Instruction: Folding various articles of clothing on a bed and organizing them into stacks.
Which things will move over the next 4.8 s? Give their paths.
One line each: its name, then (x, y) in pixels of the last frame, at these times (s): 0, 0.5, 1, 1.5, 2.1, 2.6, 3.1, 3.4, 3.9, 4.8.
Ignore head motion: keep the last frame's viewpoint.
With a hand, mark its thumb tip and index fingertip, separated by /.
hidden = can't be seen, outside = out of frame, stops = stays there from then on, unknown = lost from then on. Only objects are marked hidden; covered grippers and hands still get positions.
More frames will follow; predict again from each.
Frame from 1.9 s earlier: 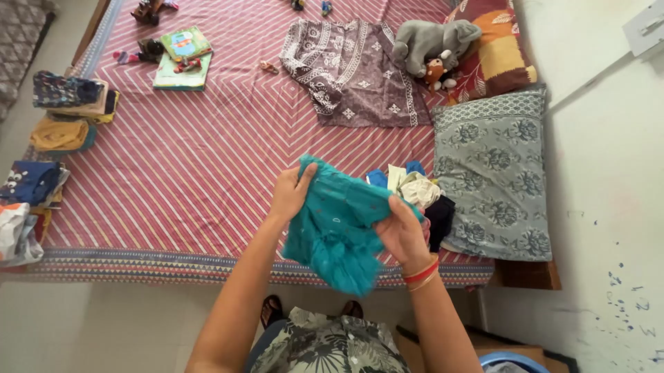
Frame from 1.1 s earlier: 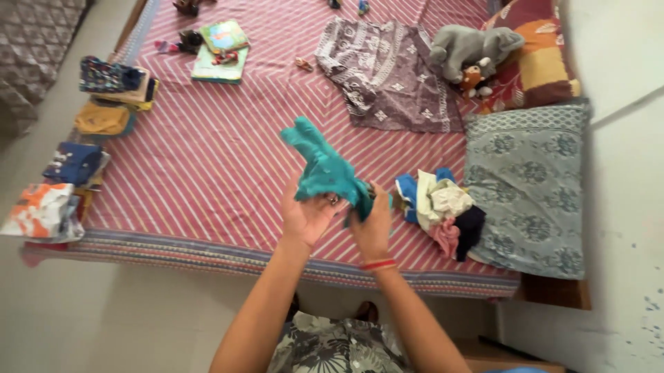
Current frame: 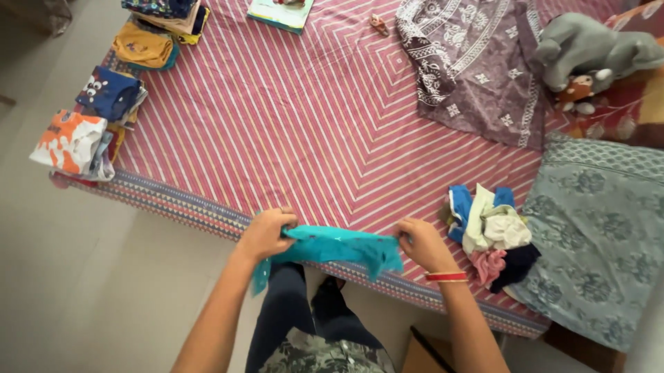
teal button-up child's shirt: (334, 247) (331, 173) (334, 135) (334, 147) (335, 152) (335, 157) (337, 151) (336, 149) (332, 148) (338, 148)
left hand: (295, 231)/(291, 222) (295, 133)/(295, 132) (304, 168)/(316, 152) (287, 166)/(299, 160) (332, 154)/(335, 137) (325, 143)/(323, 132) (295, 191)/(306, 176) (328, 186)/(329, 183) (366, 139)/(360, 134) (359, 123)/(355, 108)
right hand: (404, 235)/(401, 230) (392, 157)/(390, 157) (350, 177)/(353, 166) (373, 195)/(369, 190) (331, 159)/(337, 145) (359, 150)/(370, 147) (345, 208)/(353, 189) (374, 199)/(385, 193) (365, 203)/(367, 192) (329, 196)/(330, 184)

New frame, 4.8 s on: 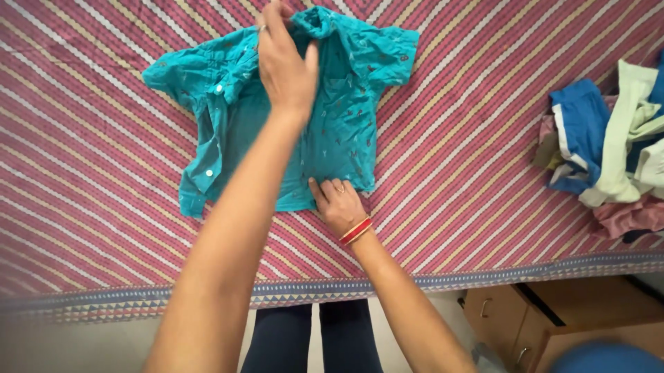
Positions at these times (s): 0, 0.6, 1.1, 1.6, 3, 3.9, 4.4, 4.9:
teal button-up child's shirt: (296, 119) (283, 116) (286, 118) (285, 117) (286, 112) (292, 111) (296, 114) (286, 102)
left hand: (314, 38)/(288, 9) (360, 163)/(371, 118) (374, 161)/(377, 117) (357, 172)/(342, 133) (362, 162)/(360, 132) (367, 177)/(363, 138) (372, 220)/(376, 177) (222, 183)/(196, 171)
right hand: (319, 200)/(312, 179) (369, 199)/(384, 190) (378, 188)/(382, 184) (362, 168)/(356, 144) (306, 68)/(292, 66) (318, 107)/(308, 62) (314, 98)/(309, 51) (257, 92)/(273, 104)

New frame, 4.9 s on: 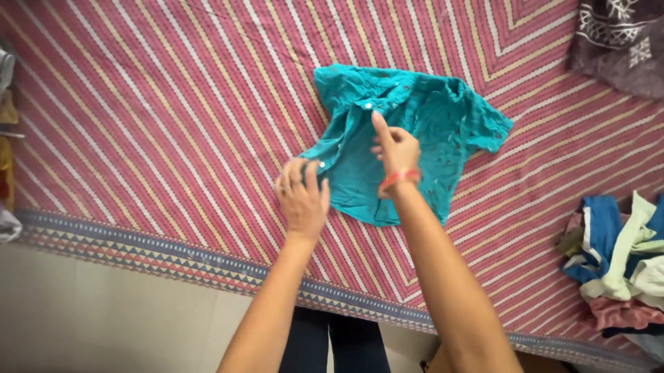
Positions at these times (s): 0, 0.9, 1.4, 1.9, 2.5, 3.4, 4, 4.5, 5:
teal button-up child's shirt: (399, 135) (392, 142) (404, 140) (394, 141) (405, 149) (407, 141) (399, 135) (396, 139) (402, 139)
left hand: (327, 179)/(315, 162) (371, 222)/(370, 221) (324, 202)/(334, 187) (356, 172)/(360, 162) (399, 141)/(390, 103) (413, 123)/(423, 103) (435, 82)/(424, 75) (427, 69)/(426, 60) (420, 69)/(431, 66)
right hand: (376, 119)/(377, 131) (416, 90)/(421, 80) (358, 145)/(356, 137) (405, 127)/(405, 127) (426, 71)/(430, 65) (460, 64)/(462, 53) (401, 135)/(414, 114) (385, 120)/(428, 85) (418, 135)/(447, 105)

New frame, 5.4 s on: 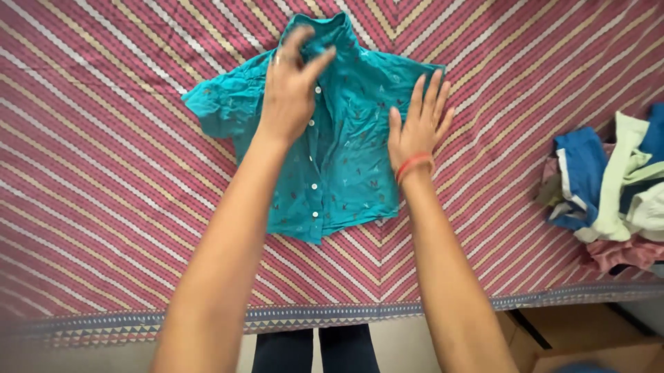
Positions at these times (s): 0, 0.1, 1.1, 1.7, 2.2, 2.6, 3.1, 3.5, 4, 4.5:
teal button-up child's shirt: (324, 135) (318, 134) (316, 129) (322, 132) (324, 129) (267, 120) (292, 127) (271, 133) (262, 131) (265, 129)
left hand: (306, 74)/(326, 56) (300, 98)/(320, 87) (320, 72)/(306, 73) (315, 115)/(318, 79) (362, 160)/(339, 105) (287, 143)/(237, 119) (305, 118)/(259, 81) (257, 107)/(241, 94) (232, 123)/(163, 116) (271, 160)/(241, 137)
right hand: (391, 110)/(425, 78) (385, 146)/(393, 126) (335, 129)/(337, 116) (326, 205)/(333, 201) (399, 110)/(410, 105) (249, 137)/(253, 107) (272, 221)/(286, 190) (280, 236)/(268, 212) (273, 140)/(268, 103) (270, 87)/(266, 55)

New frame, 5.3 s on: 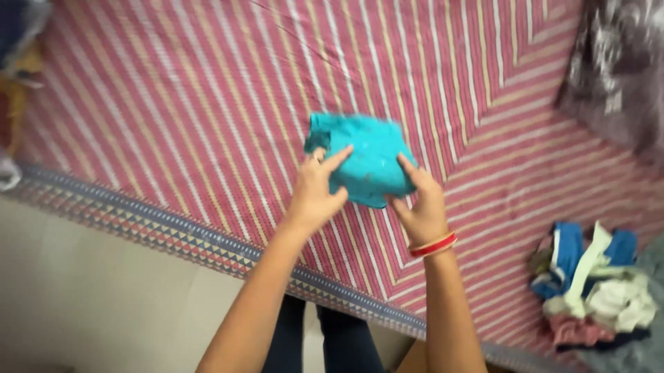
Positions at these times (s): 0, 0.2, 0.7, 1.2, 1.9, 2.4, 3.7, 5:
teal button-up child's shirt: (359, 157) (336, 189) (182, 194) outside outside outside hidden hidden
small white underwear: (620, 303) (620, 303) (620, 303) (620, 303) (620, 303) (620, 303) (620, 303) (269, 232)
left hand: (341, 185)/(353, 146) (299, 199)/(304, 176) (137, 189)/(145, 167) outside outside outside (314, 278)/(339, 233) (255, 201)/(259, 186)
right hand: (386, 197)/(397, 157) (373, 197)/(370, 184) (213, 181)/(219, 165) outside outside outside (350, 271)/(391, 277) (301, 221)/(314, 206)

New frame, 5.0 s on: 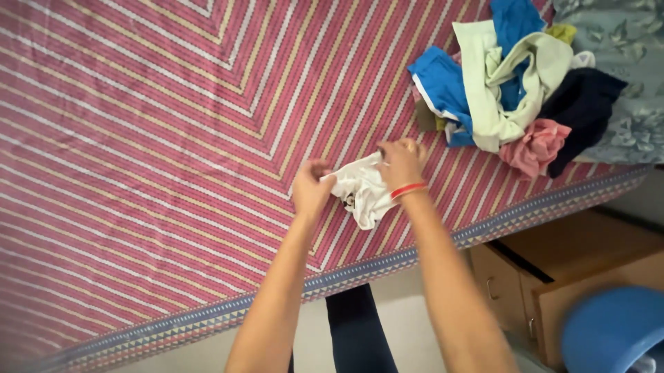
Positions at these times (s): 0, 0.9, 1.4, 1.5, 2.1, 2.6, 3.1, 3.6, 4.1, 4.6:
small white underwear: (363, 190) (361, 202) (349, 196) (349, 195) (397, 212) (449, 231) (443, 228) stops
small pink underwear: (534, 147) (534, 147) (534, 147) (534, 147) (534, 147) (534, 147) (517, 141) (535, 169) (428, 163) (370, 168)
left hand: (331, 173)/(323, 160) (332, 231)/(319, 224) (370, 213)/(339, 218) (367, 212)/(341, 215) (377, 236)/(374, 216) (420, 219)/(408, 212) (519, 187)/(506, 160) (522, 172)/(540, 153) (401, 165)/(384, 157) (324, 176)/(325, 170)
right hand: (381, 158)/(380, 136) (385, 214)/(375, 203) (369, 166)/(375, 145) (371, 170)/(380, 149) (431, 223)/(427, 202) (462, 214)/(465, 207) (511, 158)/(535, 138) (533, 172)/(534, 165) (472, 162)/(461, 155) (407, 160)/(402, 141)

